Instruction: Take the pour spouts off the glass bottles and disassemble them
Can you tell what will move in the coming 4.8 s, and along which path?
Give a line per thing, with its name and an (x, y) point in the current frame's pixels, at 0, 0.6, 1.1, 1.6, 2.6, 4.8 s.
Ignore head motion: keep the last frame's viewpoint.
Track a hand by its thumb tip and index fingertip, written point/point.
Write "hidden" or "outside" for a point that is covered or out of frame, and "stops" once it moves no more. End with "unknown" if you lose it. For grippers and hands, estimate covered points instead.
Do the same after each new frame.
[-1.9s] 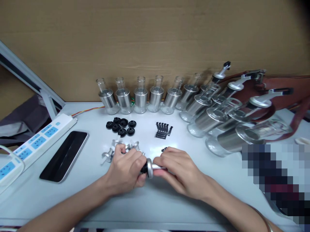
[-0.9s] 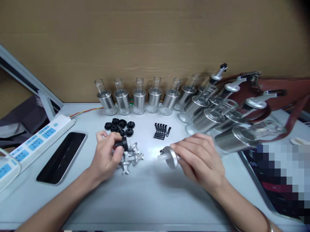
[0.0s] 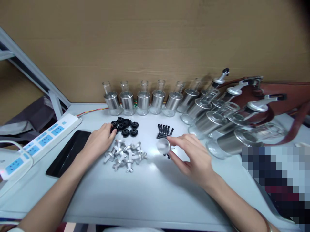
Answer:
silver pour spout body: (163, 146) (146, 146) hidden hidden hidden hidden
glass bottle with steel sleeve: (232, 122) (232, 122) (232, 122) (232, 122) (232, 122) (237, 175)
black rubber stopper: (248, 111) (248, 111) (248, 111) (248, 111) (248, 111) outside
pile of silver spout bodies: (125, 155) (125, 155) (130, 154) (131, 154) (125, 156) (125, 156)
left hand: (115, 130)/(113, 132) (128, 136)/(128, 137) (132, 170)/(138, 141) (134, 164)/(140, 146) (124, 120)/(126, 120) outside/(158, 159)
right hand: (170, 147)/(165, 142) (149, 152)/(149, 154) (143, 166)/(138, 156) (145, 162)/(141, 158) (153, 156)/(147, 153) unknown

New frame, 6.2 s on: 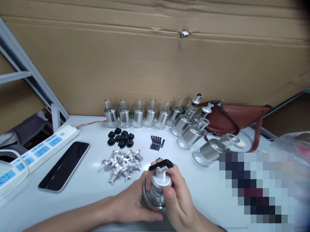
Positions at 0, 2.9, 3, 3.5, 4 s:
glass bottle with steel sleeve: (153, 195) (227, 128) (221, 130) (209, 135) (208, 133)
silver pour spout body: (161, 179) (256, 119) (243, 122) (225, 128) (230, 141)
black spout lever: (161, 165) (279, 119) (260, 121) (236, 125) (260, 149)
right hand: (169, 191)/(150, 171) (244, 115)/(254, 110) (231, 120)/(239, 115) (215, 127)/(222, 125) (232, 137)/(215, 131)

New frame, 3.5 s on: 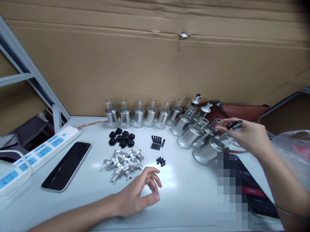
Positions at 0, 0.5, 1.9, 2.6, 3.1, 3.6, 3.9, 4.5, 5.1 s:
silver pour spout body: (224, 128) (230, 140) (155, 188) (156, 192) (153, 185) (153, 186) (154, 186) (154, 187) (153, 183)
black rubber stopper: hidden (220, 141) (153, 193) hidden hidden hidden hidden hidden (149, 187)
black spout lever: (234, 124) (260, 147) (160, 174) (164, 156) (172, 143) (167, 144) (168, 144) (164, 146) (163, 145)
small black spout tip: hidden hidden hidden (158, 178) (154, 170) (155, 171) (155, 171) (156, 172) (154, 168)
left hand: (160, 197)/(160, 175) (160, 196)/(158, 173) (164, 198)/(158, 202) (161, 204)/(155, 196) (159, 194)/(155, 188) (159, 196)/(156, 189) (159, 196)/(156, 188) (159, 198)/(155, 191) (155, 187)/(156, 188)
right hand: (215, 127)/(221, 125) (230, 135)/(214, 130) (149, 179)/(163, 179) (170, 152)/(165, 166) (173, 145)/(169, 146) (171, 147)/(167, 147) (170, 147)/(168, 148) (165, 150)/(163, 146) (166, 147)/(161, 148)

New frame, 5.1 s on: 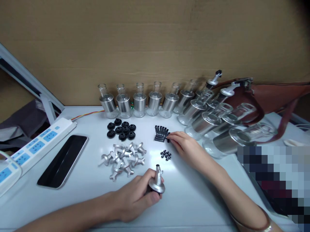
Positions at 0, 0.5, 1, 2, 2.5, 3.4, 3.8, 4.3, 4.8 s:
silver pour spout body: (157, 184) (157, 184) (156, 182) (150, 180) (152, 181) (151, 181) (151, 180) stops
small black spout tip: (158, 166) (158, 166) (158, 165) (159, 170) (161, 172) (167, 154) (165, 151) (169, 150) hidden
left hand: (159, 194)/(160, 188) (159, 194)/(160, 187) (158, 190)/(159, 190) (154, 182)/(155, 185) (158, 183)/(156, 186) (153, 178)/(154, 184) (155, 179)/(154, 185) (156, 178)/(155, 184) (155, 176)/(154, 184)
right hand: (172, 139)/(165, 139) (176, 142)/(166, 144) (162, 166)/(157, 169) (162, 170)/(161, 183) (159, 171)/(163, 187) (167, 152)/(167, 161) (172, 143)/(167, 144) (174, 148)/(169, 152) (170, 159)/(164, 153)

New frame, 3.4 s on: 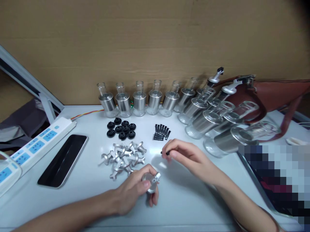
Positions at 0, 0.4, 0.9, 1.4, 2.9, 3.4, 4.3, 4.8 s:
silver pour spout body: (151, 181) (151, 180) (151, 179) (151, 178) (151, 178) (151, 178) (150, 181) (156, 203)
left hand: (153, 178)/(154, 184) (155, 178)/(154, 184) (156, 178)/(155, 184) (155, 176)/(154, 183) (156, 178)/(154, 184) (153, 178)/(154, 186) (148, 175)/(138, 187) (150, 211)/(134, 202)
right hand: (168, 151)/(167, 160) (172, 142)/(167, 143) (175, 147)/(169, 151) (171, 158)/(164, 152) (168, 159)/(160, 155) (158, 177)/(156, 174) (151, 187)/(158, 183) (167, 198)/(167, 190)

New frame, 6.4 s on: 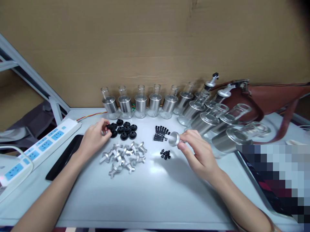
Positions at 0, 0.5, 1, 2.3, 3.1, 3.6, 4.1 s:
silver pour spout body: (174, 139) (171, 140) (155, 148) hidden hidden hidden hidden
pile of silver spout bodies: (124, 158) (124, 158) (124, 158) (132, 159) (134, 161) (131, 160) (131, 161)
left hand: (108, 131)/(108, 126) (107, 132)/(110, 130) (112, 134)/(113, 132) (137, 173)/(143, 151) (135, 169)/(143, 151) (131, 166)/(139, 151) (131, 165)/(140, 151)
right hand: (179, 142)/(175, 145) (176, 144)/(172, 144) (160, 153)/(159, 154) (150, 184)/(138, 170) (153, 171)/(143, 162) (151, 179)/(141, 166) (151, 181)/(140, 168)

